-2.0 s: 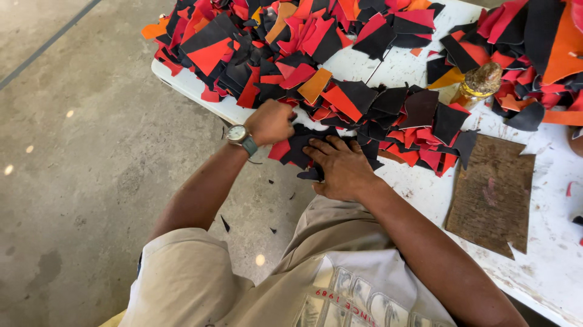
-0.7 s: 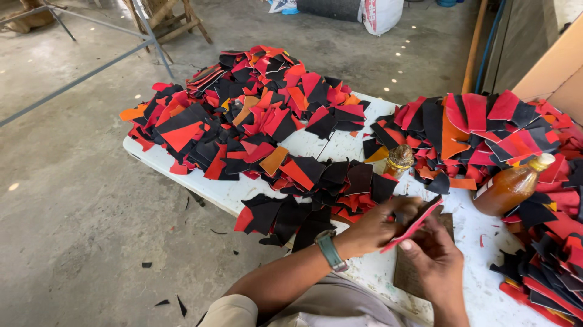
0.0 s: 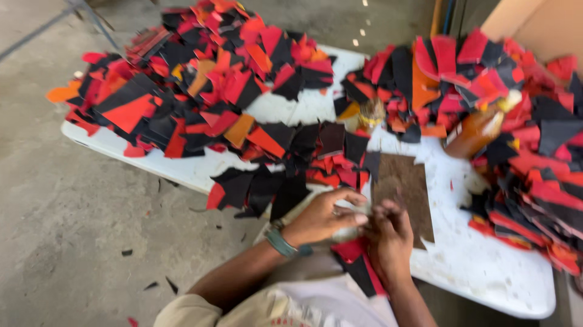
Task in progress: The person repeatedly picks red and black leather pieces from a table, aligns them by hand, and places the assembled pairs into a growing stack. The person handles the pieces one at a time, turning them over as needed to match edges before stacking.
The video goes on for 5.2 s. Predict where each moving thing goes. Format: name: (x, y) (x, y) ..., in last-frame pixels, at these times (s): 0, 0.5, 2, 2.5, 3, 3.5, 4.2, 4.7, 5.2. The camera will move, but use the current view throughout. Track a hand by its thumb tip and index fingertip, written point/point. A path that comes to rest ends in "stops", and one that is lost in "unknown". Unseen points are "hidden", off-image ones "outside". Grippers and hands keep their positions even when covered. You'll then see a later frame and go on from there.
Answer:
black leather panel with long red edge: (357, 266) (380, 237) (395, 156) (395, 156) (387, 192) (391, 202) (390, 206) (391, 214) (394, 214)
tapered red leather strip: (351, 247) (402, 245) (396, 193) (408, 194) (415, 179) (414, 183) (423, 215) (420, 224) (420, 226)
left hand: (365, 224)/(368, 205) (361, 234)/(362, 233) (388, 151)/(396, 154) (387, 162)/(390, 155) (375, 212)/(380, 204) (378, 225)/(386, 221) (366, 199)/(361, 204) (372, 211)/(360, 209) (376, 210)/(367, 205)
right hand: (380, 214)/(384, 204) (394, 221)/(405, 204) (408, 197)/(400, 195) (417, 195)/(409, 190) (425, 187)/(420, 182) (424, 188)/(419, 181) (427, 222)/(427, 216) (421, 232)/(430, 226) (422, 236)/(436, 227)

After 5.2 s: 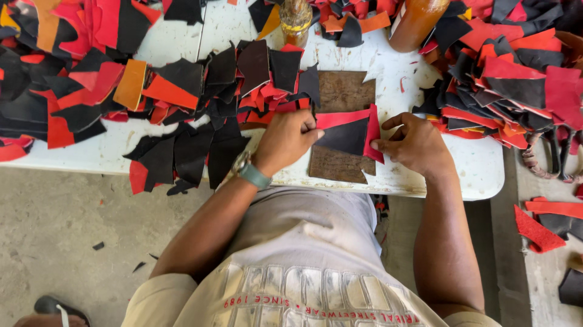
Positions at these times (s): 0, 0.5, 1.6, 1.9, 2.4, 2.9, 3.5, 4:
black leather panel with long red edge: (344, 131) (334, 88) (337, 63) (335, 64) (336, 65) (335, 68) (322, 67) (318, 69)
tapered red leather strip: (373, 135) (377, 100) (342, 114) (342, 115) (341, 115) (340, 116) (371, 91) (374, 91)
left hand: (324, 132)/(312, 129) (347, 111)/(349, 100) (322, 90)/(323, 81) (319, 91)/(311, 86) (319, 93)/(313, 85) (319, 95)/(312, 87) (333, 106)/(331, 71) (329, 106)/(327, 78)
right hand: (377, 146)/(390, 132) (367, 126)/(371, 117) (329, 119)/(323, 110) (329, 120)/(324, 112) (328, 120)/(322, 113) (326, 121)/(322, 114) (352, 113)/(356, 105) (350, 116)/(356, 104)

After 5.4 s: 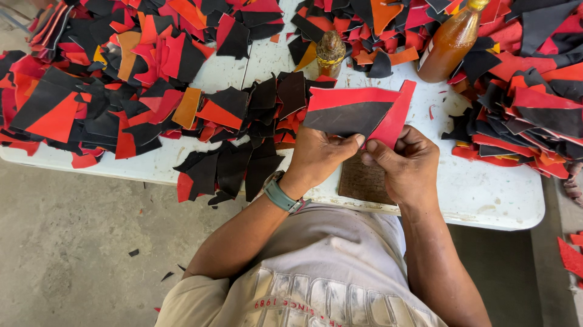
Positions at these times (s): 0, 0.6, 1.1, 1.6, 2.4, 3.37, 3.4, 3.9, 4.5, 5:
black leather panel with long red edge: (348, 112) (346, 114) (346, 143) (357, 150) (350, 158) (350, 161) (350, 161) (344, 164) (344, 171) (343, 175)
tapered red leather strip: (393, 118) (391, 119) (383, 133) (389, 146) (383, 153) (389, 151) (389, 151) (382, 168) (382, 172) (381, 179)
left hand: (360, 138)/(358, 123) (362, 137)/(362, 125) (353, 166)/(358, 134) (355, 157)/(362, 132) (364, 153)/(371, 132) (368, 152)/(381, 121) (369, 152)/(382, 120) (367, 161)/(371, 137) (366, 155)/(359, 151) (370, 161)/(363, 157)
right hand: (372, 142)/(377, 134) (371, 142)/(375, 135) (371, 157)/(376, 154) (377, 172)/(378, 160) (384, 163)/(386, 156) (386, 160)/(388, 152) (385, 160)/(388, 153) (386, 156)/(391, 150) stops

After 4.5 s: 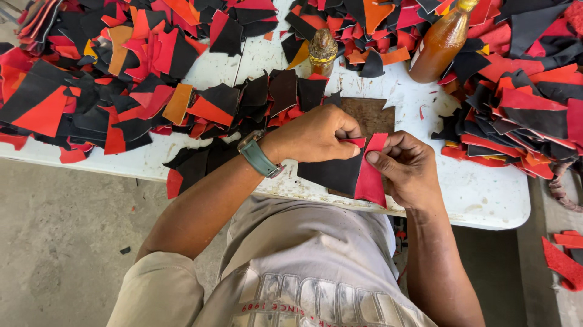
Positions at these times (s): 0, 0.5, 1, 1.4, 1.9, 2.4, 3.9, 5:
black leather panel with long red edge: (333, 169) (333, 173) (338, 175) (338, 175) (338, 186) (348, 174) (356, 152) (369, 159)
tapered red leather strip: (372, 171) (370, 178) (376, 180) (374, 177) (379, 169) (384, 165) (387, 156) (387, 158)
left hand: (355, 153)/(349, 150) (359, 160)/(353, 155) (364, 153)/(359, 152) (363, 153)/(360, 151) (363, 156)/(353, 155) (366, 157)/(354, 152) (365, 141)/(370, 129) (367, 169)/(373, 153)
right hand: (372, 155)/(379, 149) (373, 155)/(377, 146) (383, 153)/(387, 147) (380, 150)/(383, 145) (372, 153)/(373, 149) (383, 159)/(380, 156) (389, 170)/(397, 159) (392, 150)/(390, 150)

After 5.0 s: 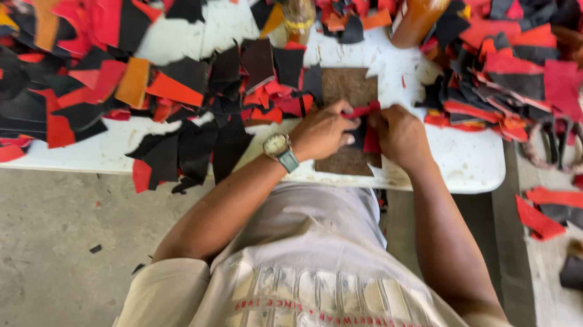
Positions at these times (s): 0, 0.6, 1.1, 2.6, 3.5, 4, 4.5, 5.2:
black leather panel with long red edge: (353, 132) (357, 128) (354, 130) (351, 129) (414, 104) hidden hidden hidden
tapered red leather strip: (372, 130) (373, 126) (373, 133) (388, 126) (490, 78) hidden hidden hidden
black leather panel with wide red wedge: (153, 165) (153, 165) (153, 165) (153, 165) (153, 165) (153, 165) (153, 165) (129, 136)
left hand: (351, 142)/(357, 126) (350, 143)/(357, 125) (351, 143)/(357, 125) (356, 109)/(353, 104) (402, 83)/(399, 59) (275, 151)/(272, 140) (62, 128)/(53, 124) (123, 134)/(123, 137)
right hand: (376, 121)/(374, 121) (374, 134)/(371, 133) (376, 111)/(373, 110) (366, 159)/(405, 108) (484, 99)/(520, 62) unknown

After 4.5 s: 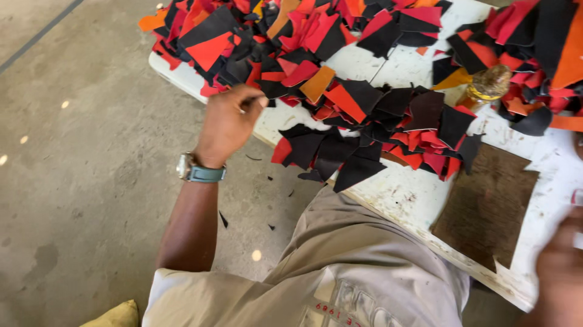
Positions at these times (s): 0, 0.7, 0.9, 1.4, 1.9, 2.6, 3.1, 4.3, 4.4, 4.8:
black leather panel with wide red wedge: (293, 147) (286, 122) (288, 118) (443, 202) (455, 229) (466, 220) (460, 208) (472, 214) (474, 213) (475, 208)
jagged black leather piece: hidden hidden hidden (473, 185) (499, 208) (521, 219) (505, 231) (511, 244) (513, 244) (509, 238)
left hand: (265, 100)/(261, 94) (284, 119)/(280, 120) (272, 107)/(282, 101) (450, 187)/(466, 156) (455, 177)/(452, 203) (454, 210)/(468, 184) (464, 190)/(480, 188) (425, 243)/(435, 213) (426, 243)/(436, 211) (423, 244)/(447, 213)
right hand: (541, 219)/(548, 212) (331, 195)/(329, 160) (327, 195)/(326, 154) (487, 200)/(474, 175) (540, 204)/(515, 200) (529, 231)/(538, 219) (512, 247)/(528, 243) (526, 258)/(535, 254) (527, 256)/(535, 252) (545, 253)/(549, 246)

